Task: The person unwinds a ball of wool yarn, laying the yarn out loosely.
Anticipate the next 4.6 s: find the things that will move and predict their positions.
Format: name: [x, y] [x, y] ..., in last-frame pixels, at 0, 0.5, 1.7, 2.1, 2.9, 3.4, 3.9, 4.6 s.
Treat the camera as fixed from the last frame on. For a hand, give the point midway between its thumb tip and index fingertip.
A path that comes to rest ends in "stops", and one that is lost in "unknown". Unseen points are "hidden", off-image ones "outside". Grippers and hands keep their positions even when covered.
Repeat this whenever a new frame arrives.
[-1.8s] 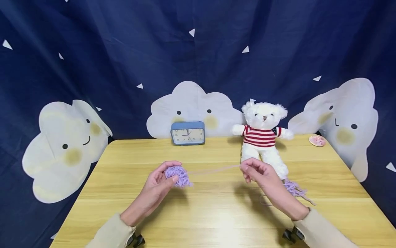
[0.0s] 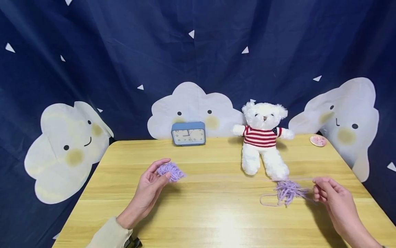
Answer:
purple yarn ball: [171, 172] [174, 169] [183, 169] [181, 170] [179, 180] [173, 172] [173, 180] [173, 170]
left hand: [168, 168] [172, 166] [181, 169] [180, 170] [178, 176] [172, 168] [173, 172] [175, 169]
right hand: [315, 181] [305, 188] [226, 185] [234, 188] [275, 168] [298, 178] [307, 186] [305, 187]

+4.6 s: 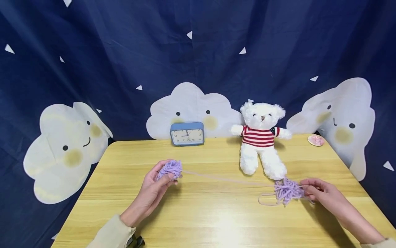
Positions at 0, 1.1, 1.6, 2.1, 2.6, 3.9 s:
purple yarn ball: [171, 169] [179, 172] [180, 173] [179, 175] [176, 174] [171, 177]
left hand: [173, 169] [178, 171] [181, 173] [180, 175] [177, 170] [173, 175]
right hand: [303, 186] [235, 183] [223, 189] [244, 177] [264, 176] [307, 176]

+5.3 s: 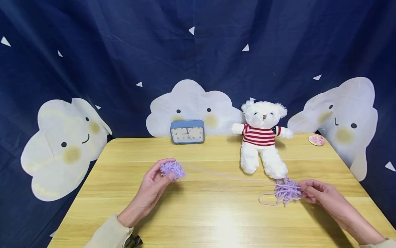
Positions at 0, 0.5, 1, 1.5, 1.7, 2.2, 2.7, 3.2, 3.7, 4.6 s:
purple yarn ball: [173, 169] [182, 172] [183, 173] [185, 175] [186, 175] [183, 175] [178, 170] [176, 169] [171, 171] [169, 171]
left hand: [173, 169] [175, 170] [178, 172] [180, 175] [180, 176] [178, 175] [175, 171] [172, 169] [170, 167] [170, 166]
right hand: [301, 188] [300, 181] [281, 175] [237, 178] [229, 179] [230, 180] [260, 172] [282, 174] [292, 176] [311, 177]

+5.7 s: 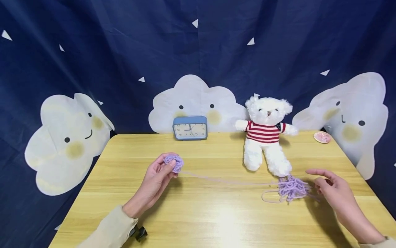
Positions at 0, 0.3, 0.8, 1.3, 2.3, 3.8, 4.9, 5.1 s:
left hand: [175, 160] [174, 160] [177, 162] [178, 165] [180, 166] [177, 167] [172, 162] [171, 162]
right hand: [309, 177] [297, 172] [258, 174] [222, 179] [228, 176] [276, 166] [308, 175] [311, 177]

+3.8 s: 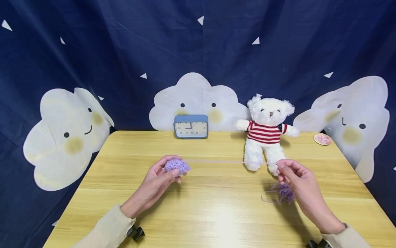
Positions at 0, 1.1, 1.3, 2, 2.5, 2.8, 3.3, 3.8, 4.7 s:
purple yarn ball: [177, 166] [174, 163] [176, 166] [171, 166] [169, 158] [172, 159] [174, 160] [177, 160] [179, 160]
left hand: [178, 165] [173, 160] [173, 161] [169, 158] [165, 157] [167, 158] [171, 156] [174, 157] [176, 158]
right hand: [278, 166] [308, 176] [312, 179] [314, 181] [312, 184] [306, 186] [305, 174] [277, 170] [229, 178]

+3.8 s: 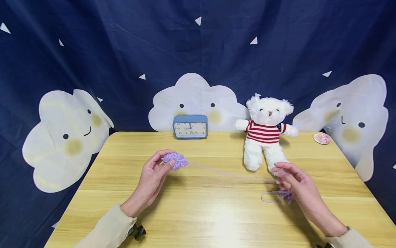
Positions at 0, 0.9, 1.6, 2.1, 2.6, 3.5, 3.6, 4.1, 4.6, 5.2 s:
purple yarn ball: [176, 161] [178, 161] [174, 160] [172, 161] [175, 166] [171, 165] [170, 164] [161, 159] [163, 160] [168, 159]
left hand: [173, 158] [175, 159] [170, 158] [168, 158] [171, 162] [170, 159] [168, 159] [163, 156] [165, 157] [169, 158]
right hand: [276, 170] [228, 178] [246, 179] [266, 175] [280, 171] [302, 174] [302, 176] [311, 184] [306, 189] [307, 178]

